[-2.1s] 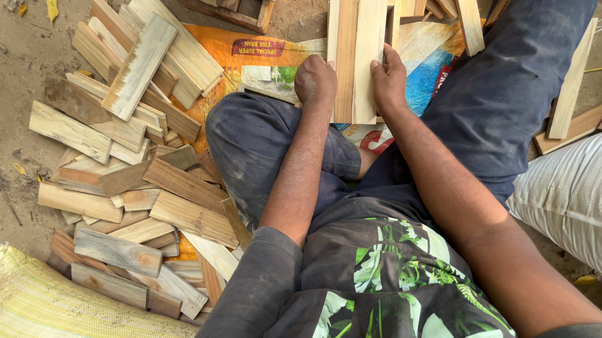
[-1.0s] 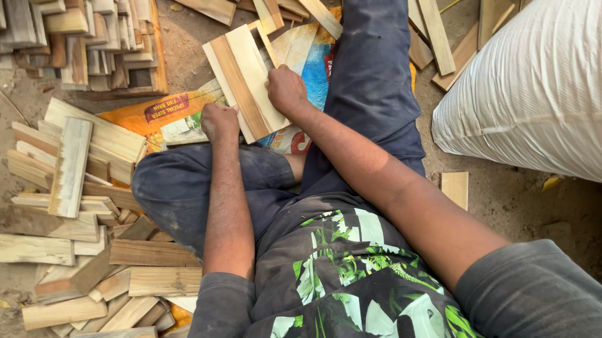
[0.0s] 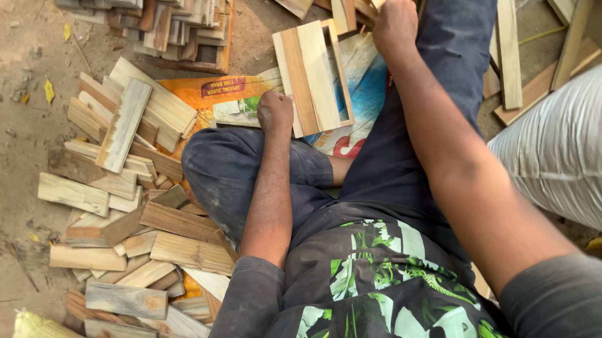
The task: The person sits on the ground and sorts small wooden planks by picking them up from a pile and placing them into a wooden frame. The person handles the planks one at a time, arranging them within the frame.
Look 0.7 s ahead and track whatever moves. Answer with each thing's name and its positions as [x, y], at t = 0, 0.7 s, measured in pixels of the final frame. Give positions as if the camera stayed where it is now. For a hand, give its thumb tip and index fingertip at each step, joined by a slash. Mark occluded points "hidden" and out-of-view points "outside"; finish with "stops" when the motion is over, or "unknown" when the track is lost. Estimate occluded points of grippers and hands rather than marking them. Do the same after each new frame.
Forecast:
narrow tan grained plank: [379, 4] [338, 65]
right hand: [379, 7]/[387, 0] [332, 84]/[349, 82]

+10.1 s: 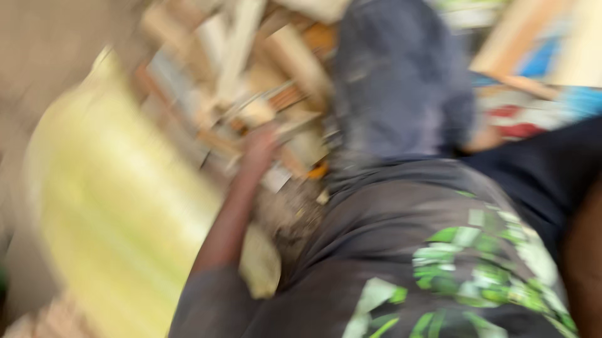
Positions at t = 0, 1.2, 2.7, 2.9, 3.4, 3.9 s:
wide pale plank with grey grain: hidden [583, 37] outside stops
left hand: [271, 135]/[272, 132] [499, 12]/outside [518, 10]/[503, 8] [518, 10]/[502, 9] [517, 8]/[502, 10] [506, 13]/[493, 15]

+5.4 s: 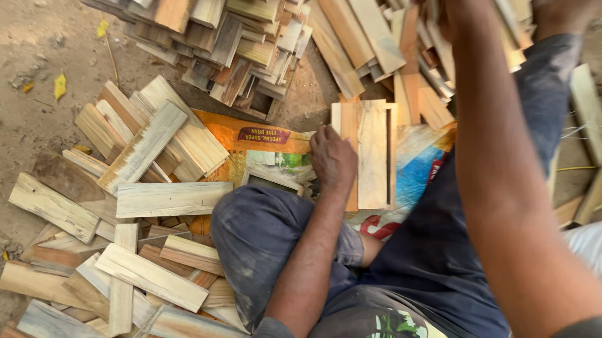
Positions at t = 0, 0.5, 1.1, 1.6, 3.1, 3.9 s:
two-tone brown and cream plank: [344, 155] [340, 155] [340, 169] [340, 169] [333, 152] [333, 151]
narrow grey plank: hidden [426, 169] [318, 190] [360, 171] [379, 149] [381, 151]
left hand: [350, 140]/[329, 127] [326, 145]/[317, 142] [302, 148]/[309, 142] [317, 144]/[313, 142] [325, 157]/[318, 163] [329, 160]/[318, 165]

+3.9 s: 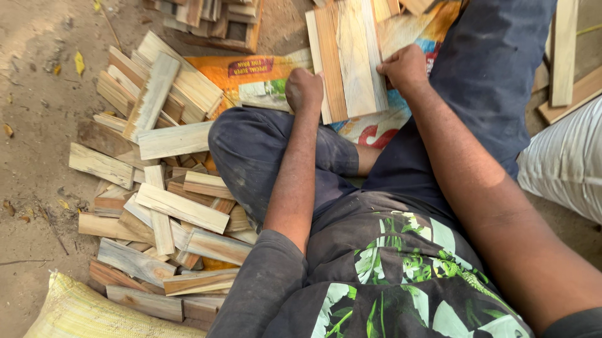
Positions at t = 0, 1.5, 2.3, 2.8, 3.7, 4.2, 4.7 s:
two-tone brown and cream plank: [326, 65] outside stops
wide pale plank with grey grain: [356, 56] [356, 56] [356, 56] [356, 56] outside outside outside
narrow grey plank: [374, 52] outside outside hidden hidden outside outside
left hand: [323, 74]/[314, 82] [205, 130]/[181, 132] [229, 151]/[210, 152] [226, 158]/[208, 157] [226, 158]/[208, 157] [226, 152]/[209, 152] [228, 153]/[212, 152]
right hand: [378, 66]/[381, 66] outside outside outside outside unknown

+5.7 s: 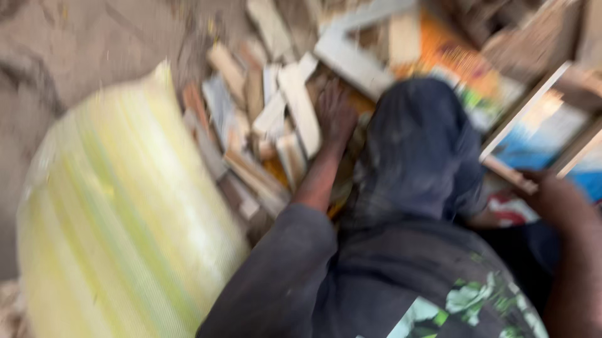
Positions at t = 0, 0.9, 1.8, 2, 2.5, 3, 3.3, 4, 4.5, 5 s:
rectangular wooden frame: [550, 131] [521, 148] [523, 134] stops
smooth cream plank: [300, 108] [300, 108] [300, 108] [300, 108] [298, 122] [521, 56] outside outside [561, 132] [555, 131]
orange and grey streaked plank: [292, 160] [291, 169] [567, 123] [596, 136] [521, 120] [554, 114] [554, 114] [530, 116] [529, 113] [514, 119]
left hand: [348, 106]/[343, 90] [300, 163]/[274, 158] [337, 69]/[305, 55] [305, 108]/[271, 94] [307, 115]/[285, 110] [469, 73]/[487, 58] [540, 93]/[545, 88] [530, 102]/[519, 100] [559, 112]/[556, 117] [509, 107]/[501, 103]
right hand: [514, 200]/[515, 186] [510, 212]/[511, 199] [568, 137]/[564, 124] [598, 138]/[586, 135] [531, 122]/[530, 124] [580, 120]/[567, 101] outside/[576, 113] outside/[590, 124] [593, 139]/outside [566, 137]/[570, 130]

